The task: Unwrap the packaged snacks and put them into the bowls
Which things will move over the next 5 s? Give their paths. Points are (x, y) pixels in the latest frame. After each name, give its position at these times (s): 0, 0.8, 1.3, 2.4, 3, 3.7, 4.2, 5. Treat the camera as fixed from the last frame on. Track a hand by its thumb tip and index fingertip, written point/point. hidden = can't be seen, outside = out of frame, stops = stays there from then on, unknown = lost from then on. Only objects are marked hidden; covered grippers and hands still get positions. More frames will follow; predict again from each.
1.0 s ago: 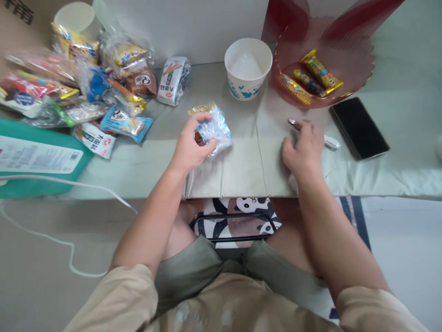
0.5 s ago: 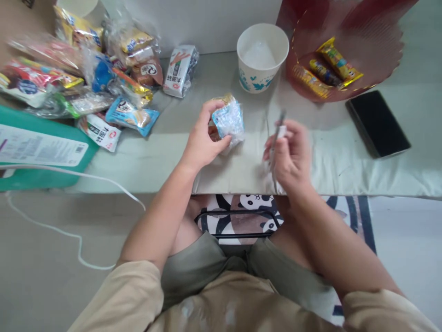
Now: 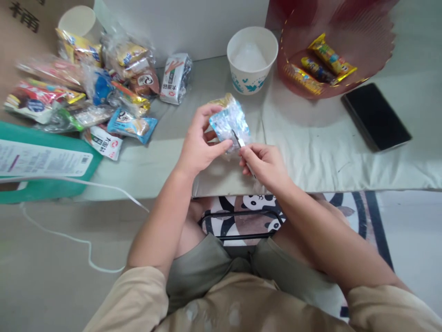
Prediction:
white utility knife: (247, 155) (284, 133) hidden (275, 132) stops
blue and yellow snack packets: (228, 124) (236, 139) (234, 142) (227, 150) (225, 152) (351, 46) (326, 62) (326, 62)
clear plastic wrap: (231, 128) (230, 136) (235, 140) (215, 145) (218, 149) (217, 147) (224, 152) (226, 145)
left hand: (232, 140)/(219, 110) (219, 126)/(210, 121) (183, 131)/(182, 127) (179, 118)/(180, 122) (207, 130)/(200, 136) (196, 125)/(194, 127) (202, 129)/(194, 130) (188, 120)/(174, 114)
right hand: (234, 146)/(236, 160) (265, 139)/(259, 119) (288, 137)/(276, 137) (245, 157)/(245, 162) (231, 158)/(220, 143) (323, 72)/(356, 32) (283, 112)/(296, 86) (283, 137)/(290, 117)

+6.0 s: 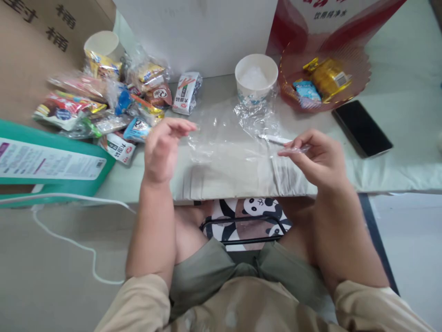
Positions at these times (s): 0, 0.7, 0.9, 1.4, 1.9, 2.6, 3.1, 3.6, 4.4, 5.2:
clear plastic wrap: (238, 134) (230, 149) (231, 144) (233, 138) (231, 139) (235, 150) (240, 159) (234, 174) (252, 144) (247, 158)
left hand: (185, 137)/(189, 127) (197, 161)/(193, 151) (198, 157)/(196, 157) (177, 120)/(184, 140) (191, 128)/(192, 139) (197, 143)/(192, 143) (208, 150)/(210, 128) (225, 174)/(230, 148) (236, 150)/(238, 138) (236, 146)/(228, 129)
right hand: (281, 152)/(293, 153) (267, 160)/(268, 162) (275, 143)/(276, 148) (285, 127)/(287, 134) (286, 127)/(280, 147) (277, 152)/(284, 137) (273, 164)/(276, 133) (240, 165)/(231, 154) (261, 148)/(255, 140) (258, 151)/(273, 118)

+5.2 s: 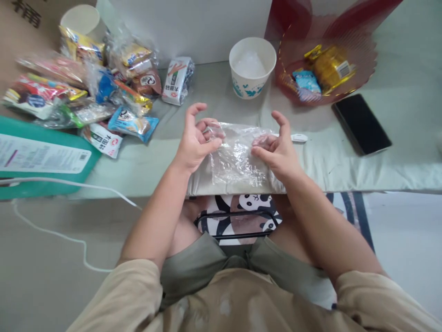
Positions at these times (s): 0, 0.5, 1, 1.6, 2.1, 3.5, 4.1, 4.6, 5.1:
white utility knife: (296, 138) (296, 138) (296, 138) (296, 138) (296, 138) (296, 138) (296, 138) (296, 138) (272, 127)
clear plastic wrap: (239, 154) (246, 143) (247, 154) (250, 143) (224, 52) (254, 61) stops
blue snack packets: (133, 124) (133, 124) (133, 124) (133, 124) (133, 124) (136, 126) (169, 144) (217, 134) (224, 136)
clear plastic wrap: (134, 124) (134, 124) (134, 124) (134, 124) (134, 124) (137, 126) (171, 145) (219, 135) (227, 138)
left hand: (227, 141)/(219, 122) (236, 146)/(229, 138) (227, 143)/(226, 145) (255, 150)/(251, 134) (223, 74)/(219, 71) (148, 128)/(131, 115) (168, 153)/(163, 136) (216, 138)/(212, 128) (224, 152)/(217, 113)
right hand: (251, 146)/(268, 111) (252, 146)/(258, 145) (273, 138)/(264, 145) (250, 151)/(250, 146) (268, 128)/(265, 124) (232, 139)/(229, 140) (221, 143)/(221, 141) (239, 139)/(242, 120) (271, 136)/(266, 133)

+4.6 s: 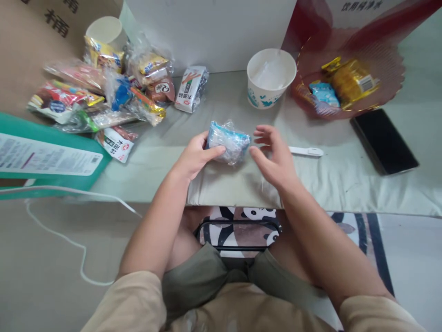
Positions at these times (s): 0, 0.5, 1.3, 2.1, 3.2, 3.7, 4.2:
white utility knife: (302, 150) (288, 140) (263, 155) (308, 155) stops
blue snack packets: (228, 143) (235, 146) (243, 146) (240, 148) (242, 158) stops
clear plastic wrap: (230, 144) (238, 148) (246, 149) (238, 148) (228, 155) (240, 158) (221, 157)
left hand: (228, 149)/(224, 137) (235, 162)/(229, 123) (246, 164)/(238, 127) (232, 148)/(230, 146) (201, 134)/(200, 123) (210, 142)/(211, 143) (201, 128)/(187, 117)
right hand: (251, 150)/(255, 131) (285, 149)/(279, 145) (270, 159)/(263, 157) (280, 158)/(275, 147) (280, 154)/(272, 147) (267, 179)/(265, 185) (263, 180)/(249, 180)

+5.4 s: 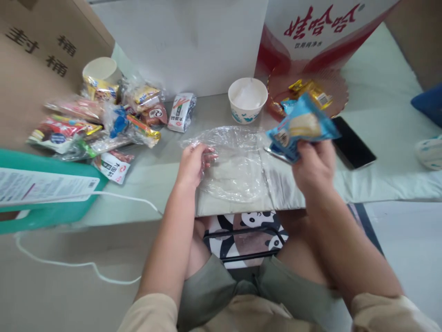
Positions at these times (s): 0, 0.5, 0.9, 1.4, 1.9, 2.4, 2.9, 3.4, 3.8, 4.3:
clear plastic wrap: (231, 163) (235, 158) (222, 166) (227, 164) (226, 164) (228, 169) (234, 176) (230, 188) (227, 191) (233, 205)
left hand: (210, 145)/(206, 147) (213, 142)/(210, 145) (182, 139)/(180, 142) (220, 204)/(222, 194) (215, 206)/(219, 192) (188, 163)/(187, 164) (197, 171)/(196, 175) (194, 168)/(190, 170) (204, 173)/(200, 173) (214, 182)/(205, 180)

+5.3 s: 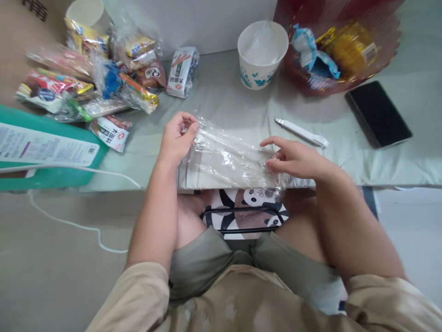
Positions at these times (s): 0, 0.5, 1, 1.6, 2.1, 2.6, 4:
clear plastic wrap: (233, 159) (241, 175) (241, 138) (246, 135) (243, 148) (244, 136) (250, 126)
left hand: (203, 122)/(196, 124) (237, 141)/(228, 131) (233, 134)/(228, 131) (228, 134)/(231, 121) (230, 130)/(222, 132) (233, 139)/(234, 134) (246, 123)/(242, 126)
right hand: (266, 167)/(259, 152) (230, 169)/(222, 153) (246, 121)/(251, 118) (256, 130)/(253, 133) (284, 116)/(261, 119) (251, 134)/(253, 126) (267, 122)/(264, 118)

